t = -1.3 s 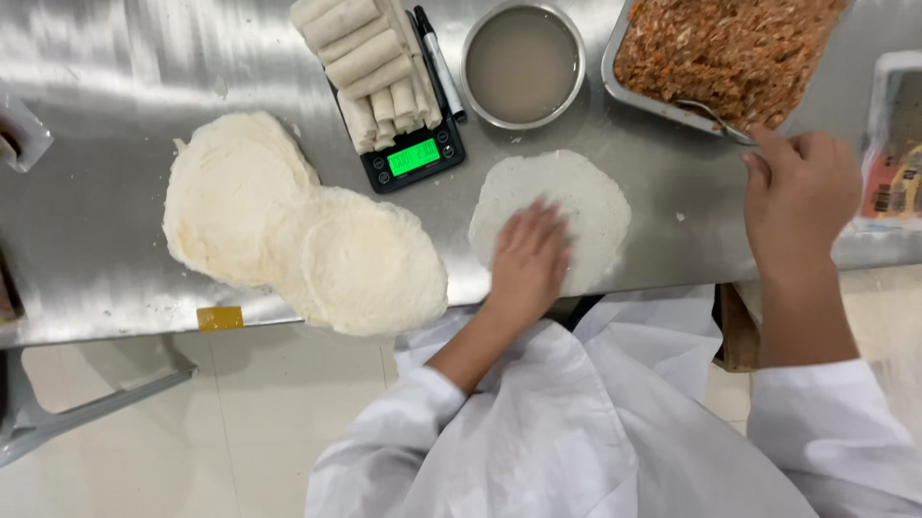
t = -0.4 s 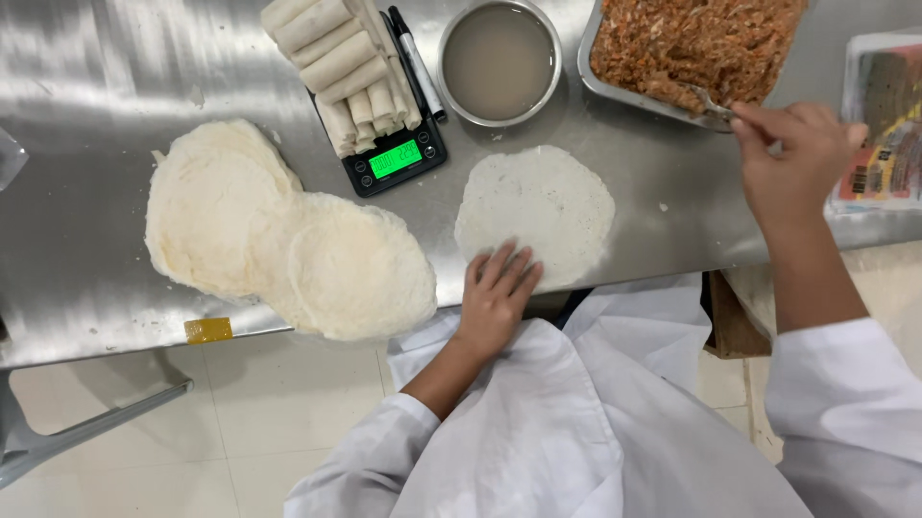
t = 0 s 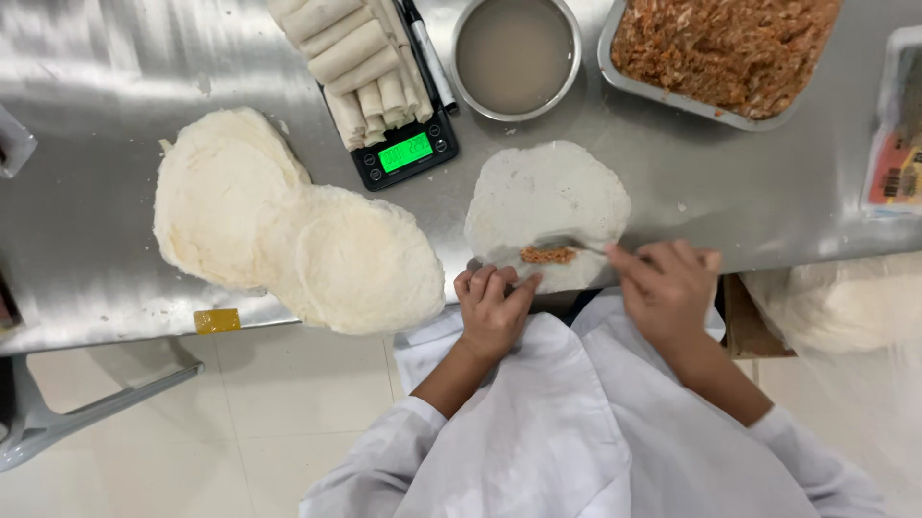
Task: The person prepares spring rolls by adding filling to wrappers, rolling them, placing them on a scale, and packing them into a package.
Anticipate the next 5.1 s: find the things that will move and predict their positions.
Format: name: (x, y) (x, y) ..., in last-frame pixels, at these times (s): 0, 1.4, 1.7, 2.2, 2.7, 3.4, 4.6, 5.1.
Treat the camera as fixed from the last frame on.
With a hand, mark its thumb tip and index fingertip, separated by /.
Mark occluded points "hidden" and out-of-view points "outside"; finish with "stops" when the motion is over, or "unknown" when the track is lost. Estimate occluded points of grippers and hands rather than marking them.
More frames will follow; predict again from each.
metal fork: (594, 249) (753, 128) (759, 129) (651, 217) (658, 247) (640, 252) (761, 131) (761, 131)
spring roll wrapper, filled and rolled: (547, 214) (548, 203) (549, 198) (548, 212) (549, 215) (551, 215) (547, 201) (561, 196)
left hand: (540, 278)/(532, 282) (505, 238)/(506, 229) (556, 238)/(543, 202) (531, 273)/(549, 280) (550, 271)/(546, 284) (575, 269)/(549, 253) (492, 236)/(499, 225) (531, 236)/(548, 226)
right hand: (624, 259)/(609, 255) (553, 232)/(537, 229) (751, 149)/(782, 109) (701, 229)/(659, 220) (674, 254)/(665, 243) (657, 255)/(647, 255) (542, 238)/(530, 230) (589, 243)/(582, 223)

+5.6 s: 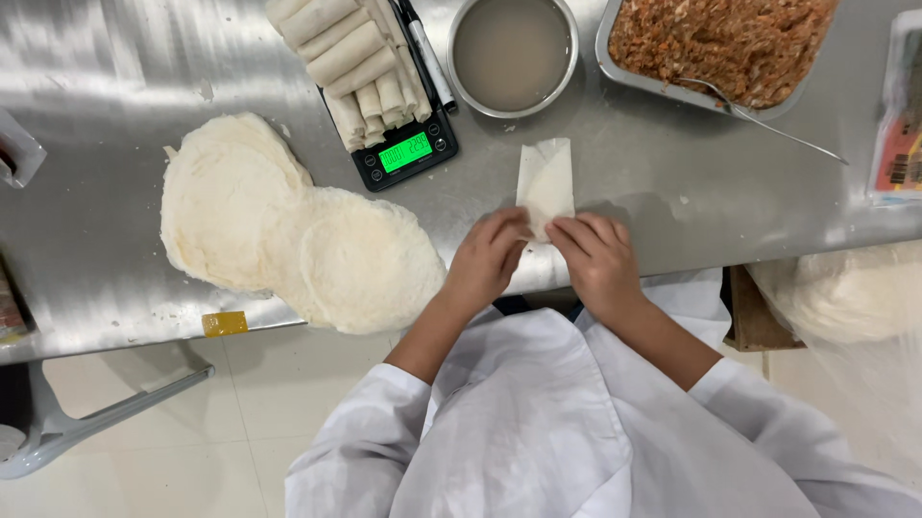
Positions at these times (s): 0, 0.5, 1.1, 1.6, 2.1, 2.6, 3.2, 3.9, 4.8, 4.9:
spring roll wrapper, filled and rolled: (545, 194) (541, 185) (540, 210) (543, 207) (543, 211) (539, 205) (538, 199) (546, 173) (323, 36) (323, 36)
left hand: (525, 240)/(533, 233) (530, 212)/(536, 212) (522, 225)/(533, 213) (538, 237)/(548, 216) (537, 227)/(550, 209) (536, 224)/(547, 207) (521, 192)/(527, 193) (528, 178)/(531, 171) (399, 206)/(373, 176) (435, 244)/(384, 220)
right hand: (558, 238)/(547, 228) (558, 204)/(554, 202) (553, 214)/(556, 213) (588, 137)/(542, 97) (552, 195)/(508, 197) (615, 206)/(558, 188) (556, 188)/(554, 185) (559, 182)/(553, 165) (561, 215)/(557, 198) (559, 215)/(555, 200)

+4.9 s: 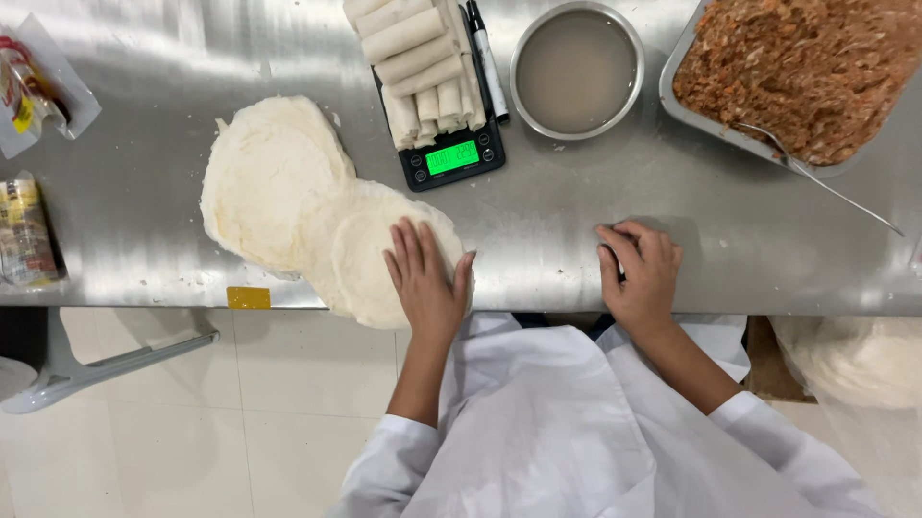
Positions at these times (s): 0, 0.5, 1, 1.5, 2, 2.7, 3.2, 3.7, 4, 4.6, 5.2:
metal fork: (811, 177) (811, 177) (811, 177) (811, 177) (811, 177) (811, 177) (811, 177) (811, 177) (811, 177) (805, 176) (780, 141)
small stack of round wrappers: (389, 255) (388, 259) (602, 281) (600, 230) (609, 238) (614, 248) (615, 272) (565, 266) (484, 269) (378, 248) (378, 248)
spring roll wrapper, filled and rolled: hidden hidden hidden hidden hidden hidden hidden (593, 224) (595, 258) (574, 241) (579, 239)
left hand: (472, 254)/(426, 224) (456, 261)/(451, 259) (511, 280)/(521, 281) (536, 283)/(540, 273) (569, 273)/(561, 267) (540, 284)/(544, 283) (545, 284)/(565, 265) (524, 242)/(531, 245) (411, 244)/(422, 250) (642, 269)/(643, 222) (609, 316)/(629, 275)
right hand: (601, 245)/(599, 230) (556, 295)/(551, 274) (654, 262)/(658, 234) (576, 288)/(576, 269) (568, 286)/(566, 281) (603, 255)/(592, 254) (573, 272)/(584, 250) (556, 265)/(579, 232) (631, 221)/(634, 234) (831, 195)/(829, 172) (801, 133)/(781, 138)

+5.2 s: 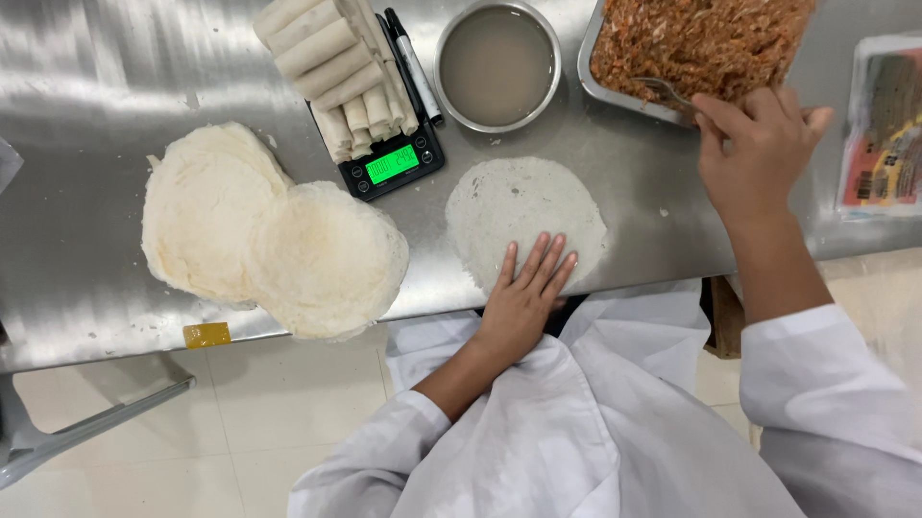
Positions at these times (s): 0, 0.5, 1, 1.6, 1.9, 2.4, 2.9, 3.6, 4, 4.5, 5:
metal fork: (691, 105) (572, 262) (581, 259) (592, 255) (700, 129) (712, 125) stops
spring roll wrapper, filled and rolled: (526, 226) (526, 226) (525, 226) (523, 227) (529, 218) (518, 215) (521, 210) (520, 207) (519, 208) (520, 196) (517, 226)
left hand: (565, 297)/(576, 253) (529, 299)/(529, 293) (539, 285)/(533, 278) (531, 283)/(517, 272) (535, 237)/(520, 232) (508, 260)/(510, 245) (488, 257)/(488, 247) (524, 268)/(534, 261) (506, 250)/(506, 227) (506, 223)/(517, 211) (522, 264)/(531, 244)
right hand: (708, 95)/(691, 102) (595, 267)/(580, 264) (748, 159)/(710, 149) (626, 265)/(607, 261) (681, 121)/(669, 122) (551, 249)/(549, 240) (518, 247)/(497, 248) (533, 255)/(520, 237) (538, 242)/(531, 230) (538, 219)/(521, 206) (531, 237)/(534, 235)

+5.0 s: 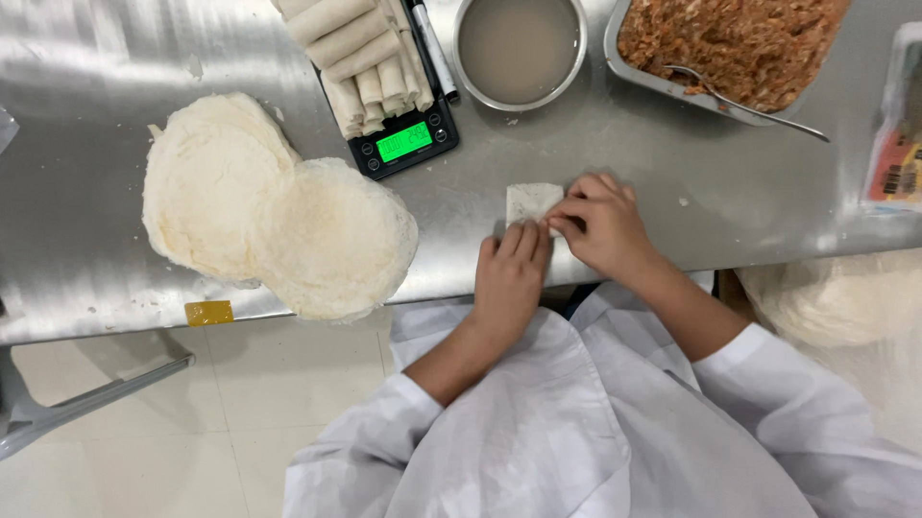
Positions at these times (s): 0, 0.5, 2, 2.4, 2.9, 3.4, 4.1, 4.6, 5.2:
spring roll wrapper, filled and rolled: (534, 210) (536, 210) (536, 206) (537, 184) (491, 129) (482, 139) stops
printed clear plastic bag: hidden hidden hidden hidden hidden hidden (538, 268) (537, 281) (506, 269)
left hand: (538, 250)/(549, 229) (535, 239)/(548, 222) (514, 202)/(529, 203) (516, 173)/(522, 169) (492, 150)/(472, 118) (452, 178)/(446, 158) (524, 257)/(520, 254) (531, 295)/(520, 279) (622, 346)/(613, 345)
right hand: (548, 223)/(551, 221) (612, 132)/(573, 91) (555, 197)/(550, 198) (552, 168)/(551, 170) outside/(919, 156) (902, 165)/(904, 134) (552, 225)/(542, 224) (543, 291)/(531, 280) (449, 340)/(430, 330)

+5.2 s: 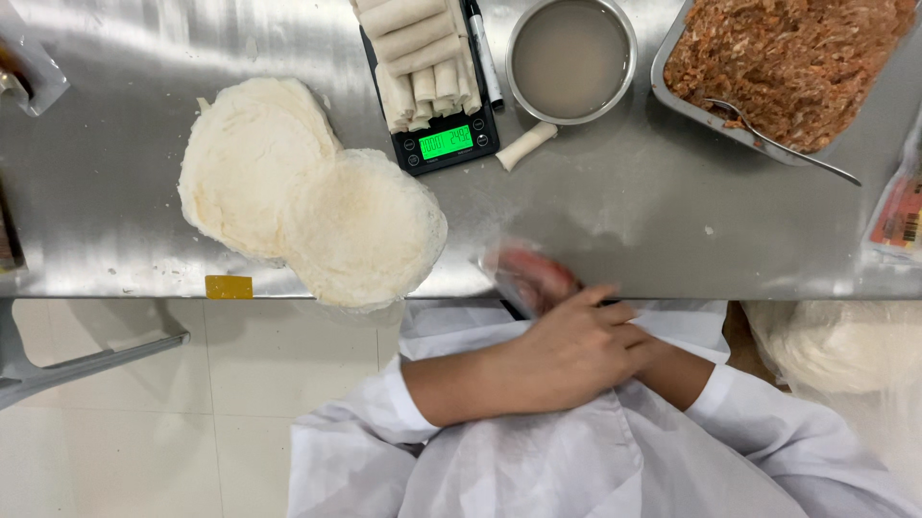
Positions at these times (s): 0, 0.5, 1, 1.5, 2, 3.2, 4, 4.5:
printed clear plastic bag: (530, 278) (484, 229) (468, 224) stops
bunch of spring rolls: (406, 27) (406, 27) (392, 8) outside (643, 213) (664, 215) stops
pair of spring rolls: hidden hidden hidden hidden hidden (612, 282) (580, 273) (591, 300)
single spring roll: hidden hidden hidden hidden hidden (712, 202) (718, 186) (623, 288)
left hand: (649, 361)/(639, 359) (490, 257)/(464, 174) outside outside (673, 164)/(673, 155) (634, 294)/(615, 253) (618, 261)/(620, 236) (655, 297)/(638, 255)
right hand: (475, 339)/(455, 328) (634, 171)/(612, 171) outside unknown

